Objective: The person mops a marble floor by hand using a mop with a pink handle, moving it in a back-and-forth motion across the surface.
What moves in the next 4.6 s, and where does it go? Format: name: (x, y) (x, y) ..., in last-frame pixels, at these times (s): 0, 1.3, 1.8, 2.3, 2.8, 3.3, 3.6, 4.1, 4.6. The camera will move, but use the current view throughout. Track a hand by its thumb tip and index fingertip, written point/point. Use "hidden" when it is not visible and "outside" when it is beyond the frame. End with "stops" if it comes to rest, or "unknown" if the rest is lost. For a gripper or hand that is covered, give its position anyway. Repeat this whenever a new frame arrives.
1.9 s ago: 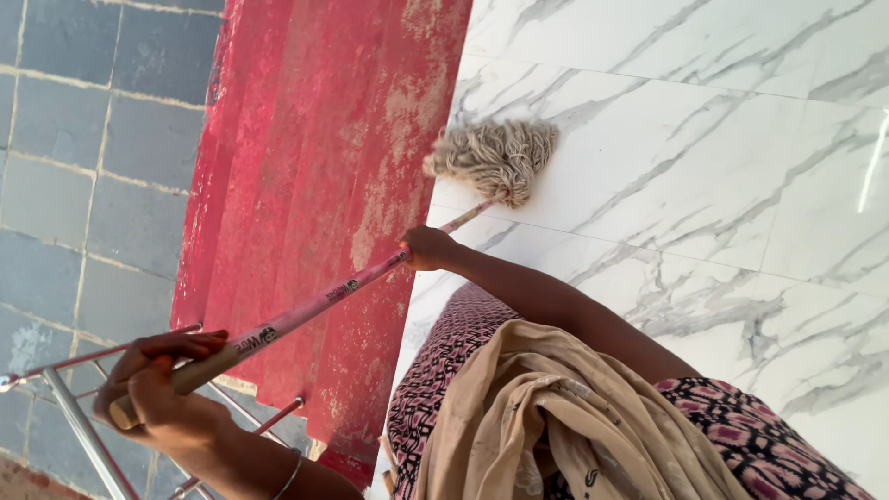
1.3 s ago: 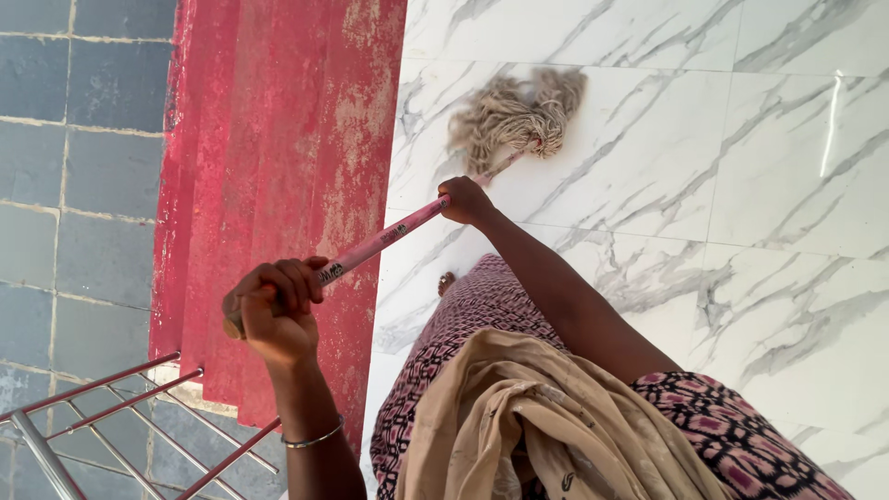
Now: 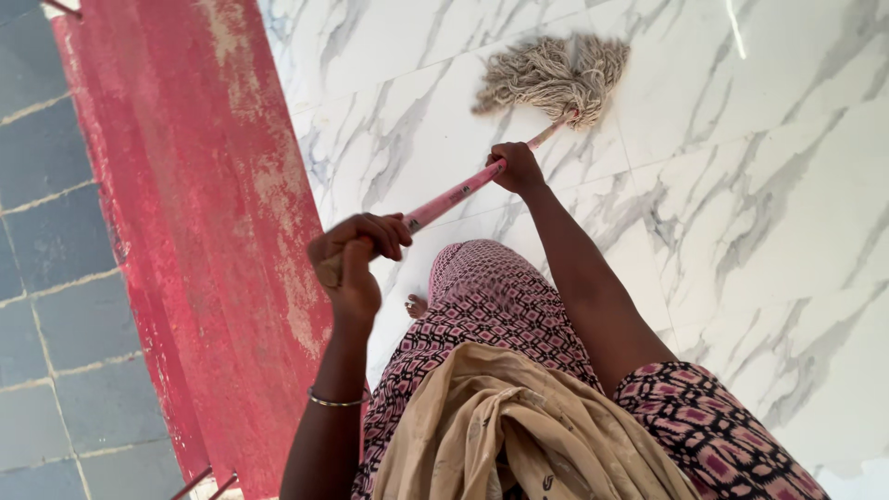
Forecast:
string mop with pink handle: (488, 174) (309, 440) (387, 460) (536, 465) outside outside outside outside outside
left hand: (365, 239)/(390, 251) outside outside outside outside outside outside outside outside
right hand: (490, 164)/(497, 167) (339, 371)/(341, 369) (404, 393)/(408, 394) (524, 376)/(528, 375) (554, 423)/(564, 433) (479, 417)/(489, 431) (438, 419)/(454, 430) (381, 466)/(399, 473) (316, 495)/(331, 492)

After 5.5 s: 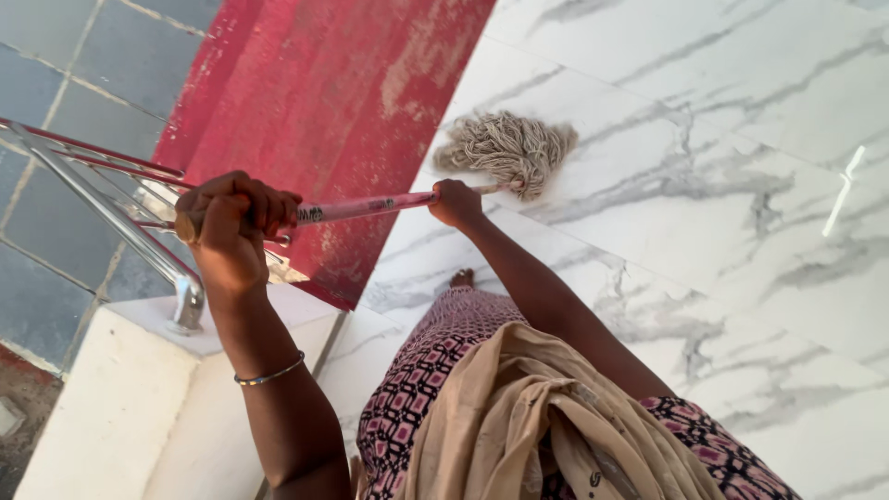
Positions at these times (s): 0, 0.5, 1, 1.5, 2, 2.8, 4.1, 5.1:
string mop with pink handle: (417, 199) (568, 276) (496, 337) (371, 439) outside outside outside outside
left hand: (237, 207)/(257, 224) (487, 305)/(507, 319) (396, 463)/(408, 487) outside outside outside outside outside
right hand: (432, 199)/(437, 202) (566, 254)/(568, 255) (495, 285)/(507, 290) (379, 357)/(395, 357) (344, 479)/(348, 472) (482, 441)/(484, 434) outside (439, 472)/(447, 474)

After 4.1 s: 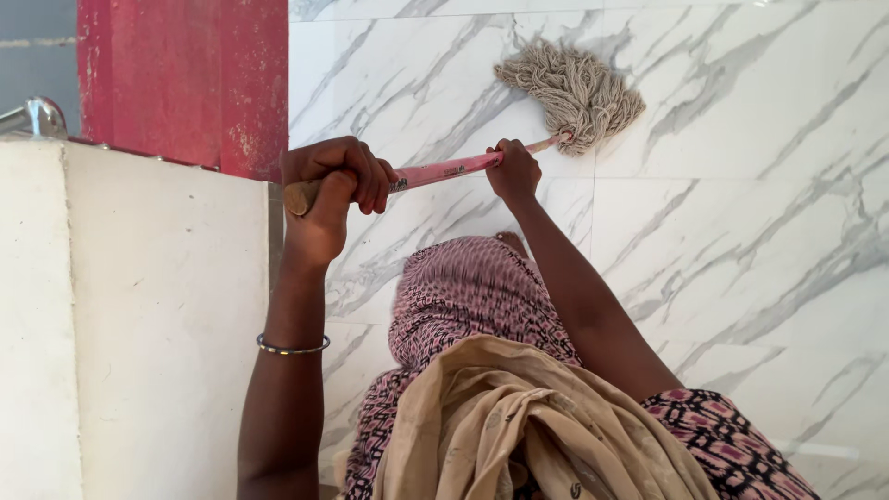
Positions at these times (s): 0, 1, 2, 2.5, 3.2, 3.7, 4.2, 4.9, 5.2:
string mop with pink handle: (481, 162) (326, 188) (247, 425) outside outside outside (374, 467) outside (366, 490)
left hand: (349, 179)/(359, 198) (180, 310)/(203, 314) outside outside outside outside outside outside outside
right hand: (487, 151)/(498, 157) (337, 170)/(349, 174) (287, 372)/(293, 358) outside/(331, 488) outside outside (363, 481)/(372, 450) outside/(374, 491) outside/(379, 491)

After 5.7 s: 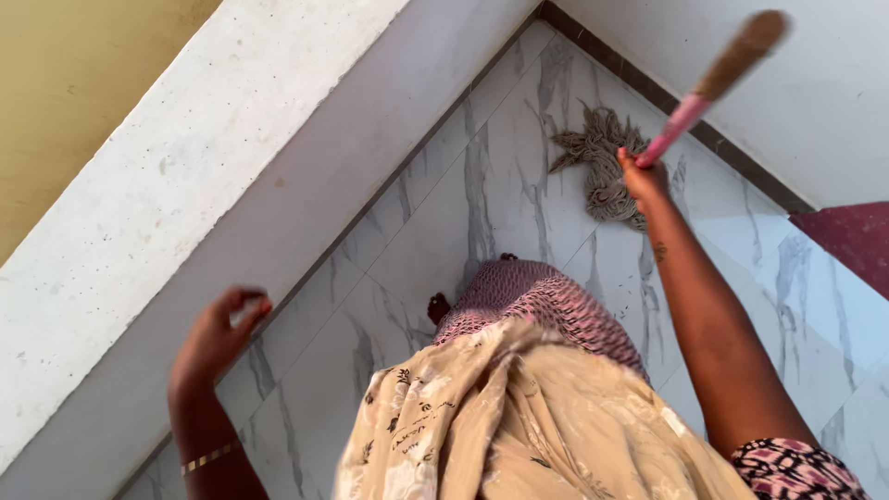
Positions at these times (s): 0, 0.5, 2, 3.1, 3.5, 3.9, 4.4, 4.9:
string mop with pink handle: (654, 151) (576, 138) (558, 169) (449, 283) (515, 348) (433, 406) outside outside
left hand: (270, 302)/(265, 291) outside/(554, 83) (501, 150)/(510, 189) (236, 381)/(298, 369) (412, 494)/(442, 467) outside outside outside
right hand: (618, 146)/(623, 162) (559, 146)/(568, 156) (542, 173)/(552, 179) (452, 257)/(455, 257) (505, 298)/(511, 297) (425, 336)/(435, 335) (336, 422)/(342, 417) (370, 473)/(369, 469)

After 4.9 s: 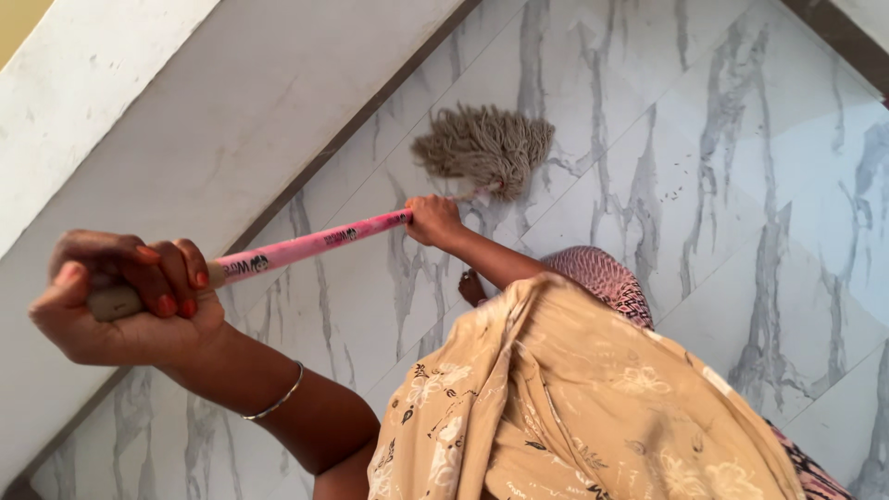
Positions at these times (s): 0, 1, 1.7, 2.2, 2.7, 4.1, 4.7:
string mop with pink handle: (396, 218) (777, 111) outside outside outside (726, 312) (817, 382)
left hand: (62, 273)/(139, 277) (859, 73)/(822, 109) outside outside outside (784, 475)/(785, 449) outside
right hand: (412, 217)/(410, 216) (698, 121)/(700, 118) (825, 81)/(827, 82) (799, 69)/(800, 80) (756, 98)/(757, 98) (646, 273)/(648, 268) (711, 328)/(716, 323)

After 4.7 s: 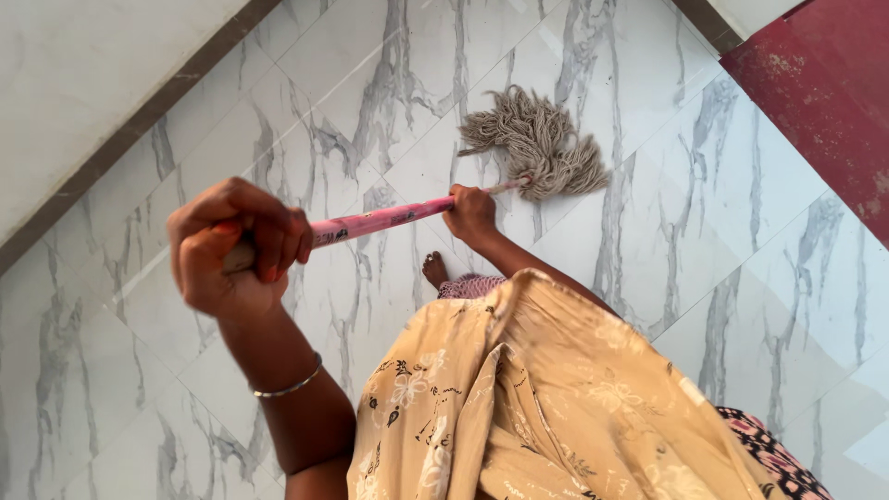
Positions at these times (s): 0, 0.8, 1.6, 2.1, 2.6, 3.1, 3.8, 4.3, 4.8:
string mop with pink handle: (438, 206) (400, 270) (273, 353) (161, 282) (97, 161) (140, 73) outside outside outside
left hand: (223, 235)/(276, 231) (163, 393)/(220, 376) outside outside outside outside outside outside outside
right hand: (446, 207)/(452, 203) (422, 248)/(425, 244) (340, 304)/(345, 301) (257, 252)/(256, 248) (214, 151)/(215, 140) (253, 72)/(277, 80) outside outside outside

